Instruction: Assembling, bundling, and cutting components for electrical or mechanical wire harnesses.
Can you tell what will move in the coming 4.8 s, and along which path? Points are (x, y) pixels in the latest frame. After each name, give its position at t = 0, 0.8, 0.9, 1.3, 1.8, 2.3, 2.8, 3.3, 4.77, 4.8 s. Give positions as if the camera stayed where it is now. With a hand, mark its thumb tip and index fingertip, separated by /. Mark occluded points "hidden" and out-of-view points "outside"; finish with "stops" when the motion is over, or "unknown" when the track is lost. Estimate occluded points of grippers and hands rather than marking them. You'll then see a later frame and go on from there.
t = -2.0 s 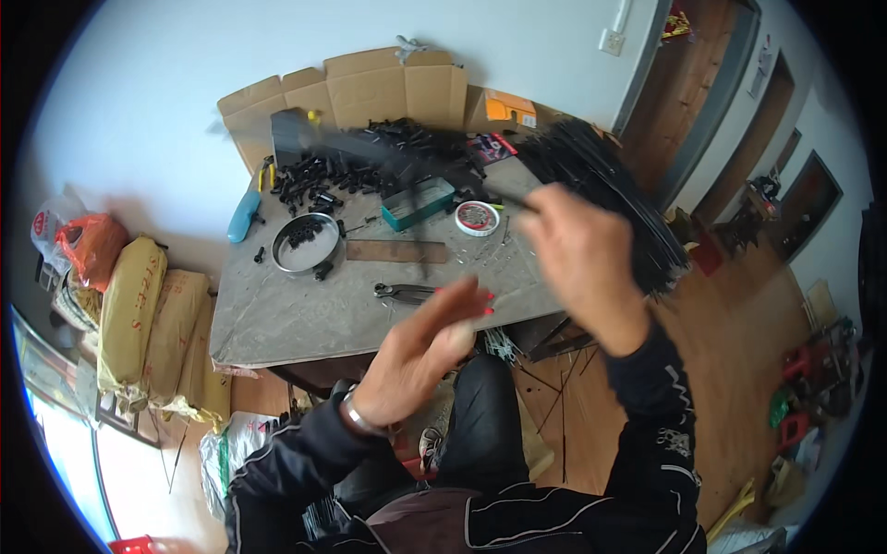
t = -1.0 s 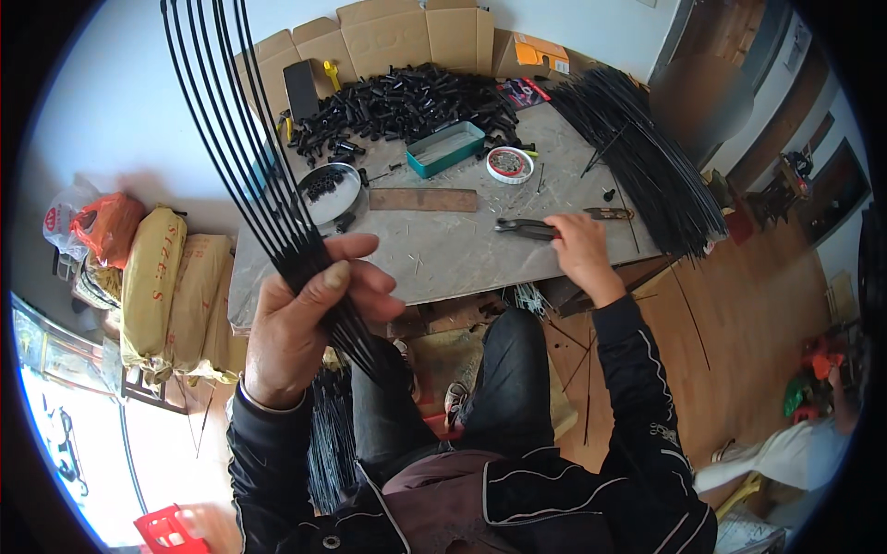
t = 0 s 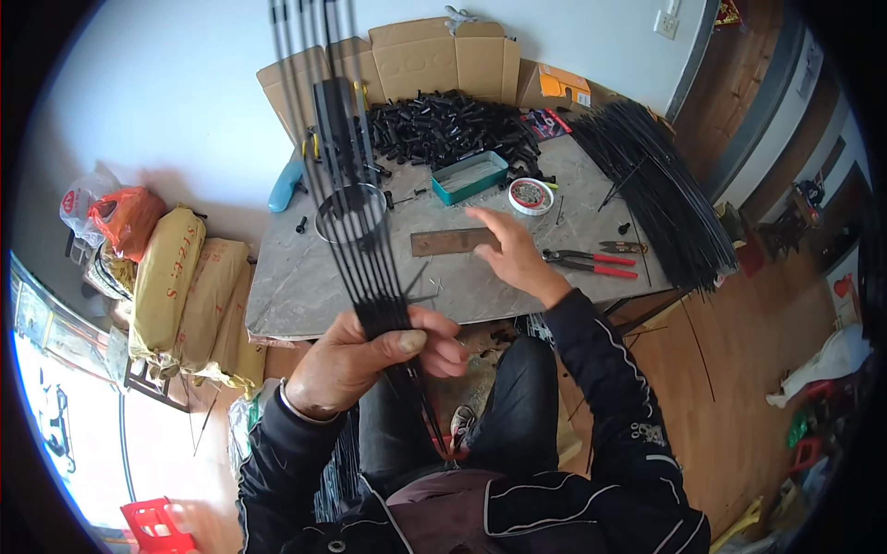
bundle of black umbrella ribs: (381, 312) (456, 311) (457, 317) (457, 300) (466, 312) (436, 272) (437, 261) (440, 260) (449, 265) (449, 265)
thin metal wire: hidden hidden hidden hidden hidden hidden hidden (477, 129) (478, 242) (479, 241)
left hand: (416, 335)/(445, 329) (473, 333)/(490, 329) (475, 331)/(493, 328) (452, 340)/(411, 288) (471, 359)/(472, 277) (460, 292)/(474, 279) (468, 279)/(482, 259) (460, 267)/(474, 249) (468, 262)/(484, 249) (468, 261)/(483, 249)
right hand: (477, 257)/(467, 218) (486, 261)/(462, 222) (471, 232)/(446, 206) (462, 269)/(447, 270) (454, 323)/(442, 323) (474, 298)/(456, 287) (465, 178)/(464, 177) (475, 125)/(470, 130) (484, 246)/(495, 238) (485, 246)/(494, 240)

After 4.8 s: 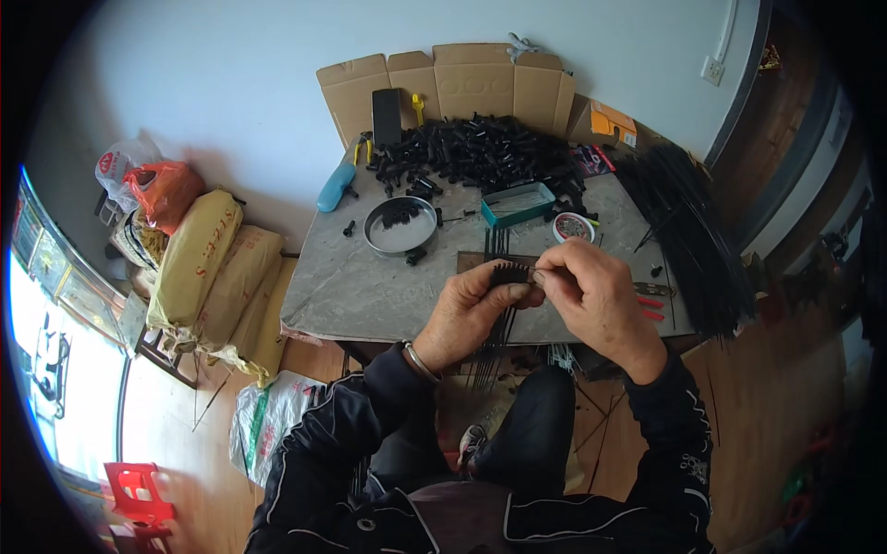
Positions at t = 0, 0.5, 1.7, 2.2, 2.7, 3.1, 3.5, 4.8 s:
bundle of black umbrella ribs: (502, 288) (508, 293) (508, 301) (516, 299) (512, 318) (508, 334) stops
thin metal wire: (535, 270) (539, 275) hidden hidden hidden hidden (630, 379) (627, 385)
left hand: (520, 287)/(534, 277) (528, 297)/(543, 283) (518, 338)/(513, 309) (528, 351)/(522, 283) unknown
right hand: (540, 275)/(549, 271) (542, 275)/(550, 264) (517, 254)/(521, 251) (541, 258)/(538, 259) (592, 215)/(581, 211) (503, 245)/(502, 241) (514, 228)/(513, 230) (512, 242)/(514, 226)

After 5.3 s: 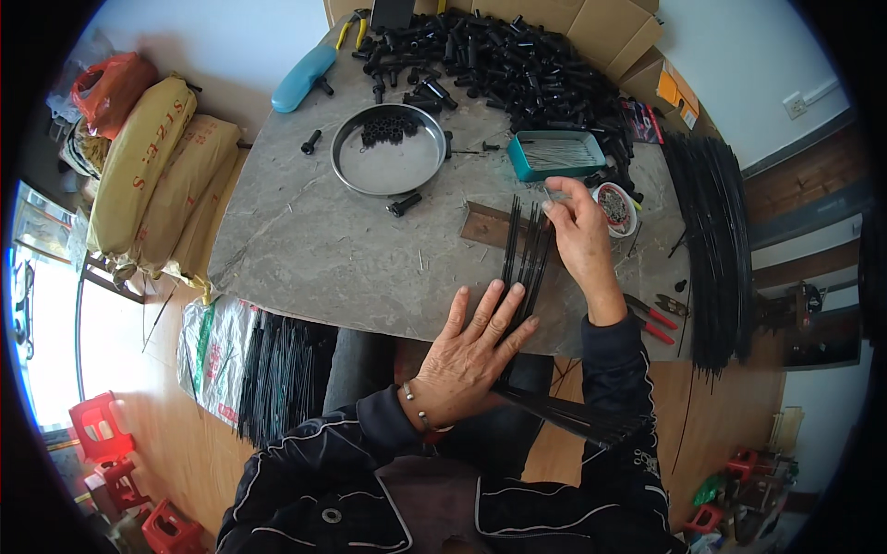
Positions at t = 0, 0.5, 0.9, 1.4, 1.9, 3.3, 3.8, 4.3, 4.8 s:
bundle of black umbrella ribs: (513, 332) (514, 334) (531, 324) (520, 297) (522, 301) (510, 335) stops
right hand: (548, 205)/(549, 185) (559, 201)/(561, 184) (528, 227)/(526, 193) (563, 139)/(558, 129) (559, 143)/(561, 143) (558, 217)/(559, 213) stops

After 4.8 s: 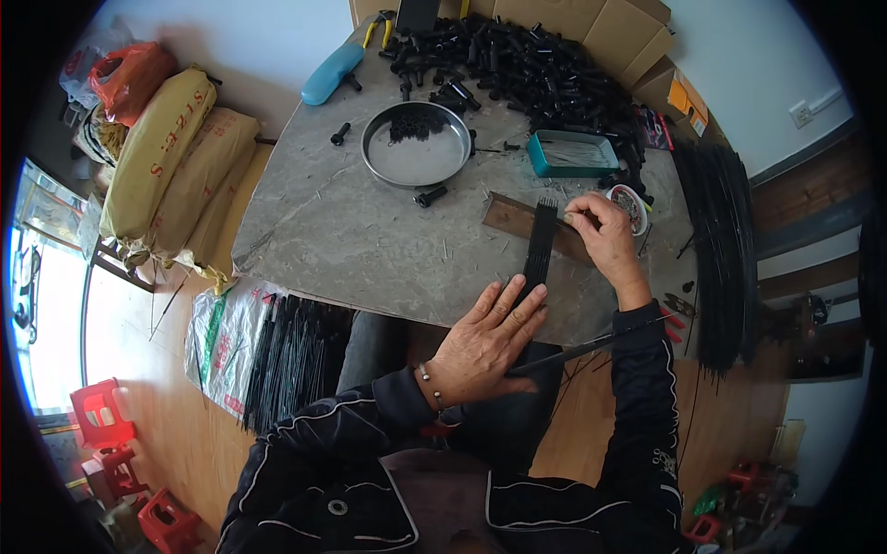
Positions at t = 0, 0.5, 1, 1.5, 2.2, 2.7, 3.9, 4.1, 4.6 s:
right hand: (575, 216)/(576, 211) (574, 214)/(574, 206) (564, 205)/(561, 200) (584, 221)/(581, 214) (565, 150)/(567, 148) (591, 209)/(587, 202) (594, 224)/(583, 219) stops

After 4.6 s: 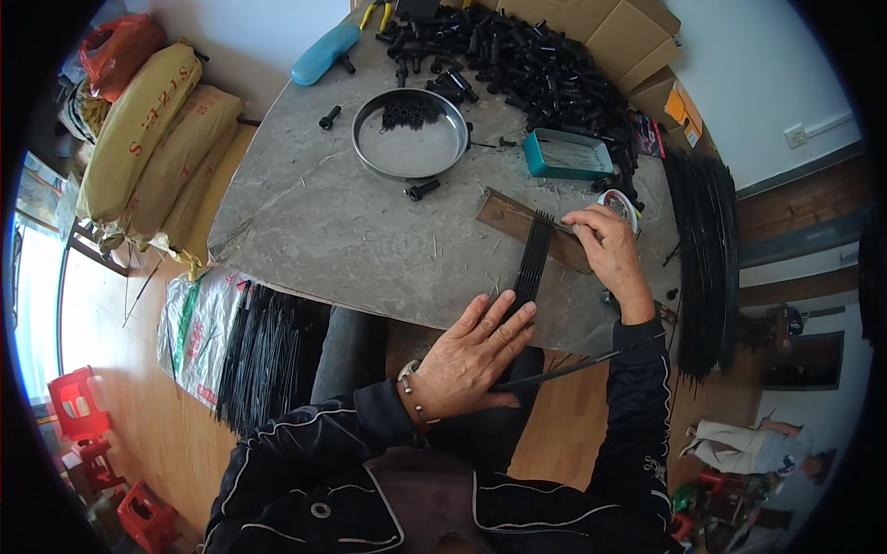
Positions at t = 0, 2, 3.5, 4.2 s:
right hand: (583, 225)/(573, 219) (585, 233)/(577, 227) (590, 172)/(586, 164) (580, 229)/(582, 216)

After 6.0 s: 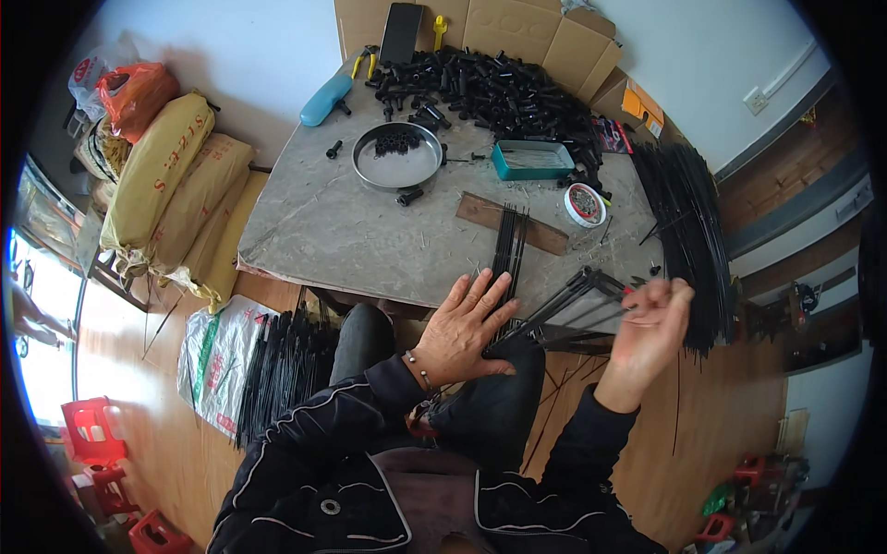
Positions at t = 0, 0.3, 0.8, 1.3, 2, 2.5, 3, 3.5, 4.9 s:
right hand: (701, 293)/(683, 288) (676, 263)/(667, 264) (535, 217)/(537, 214) (586, 197)/(587, 198) (530, 158)/(529, 145) (524, 200)/(524, 205) (547, 200)/(547, 212) (585, 229)/(579, 235) (572, 275)/(570, 263)

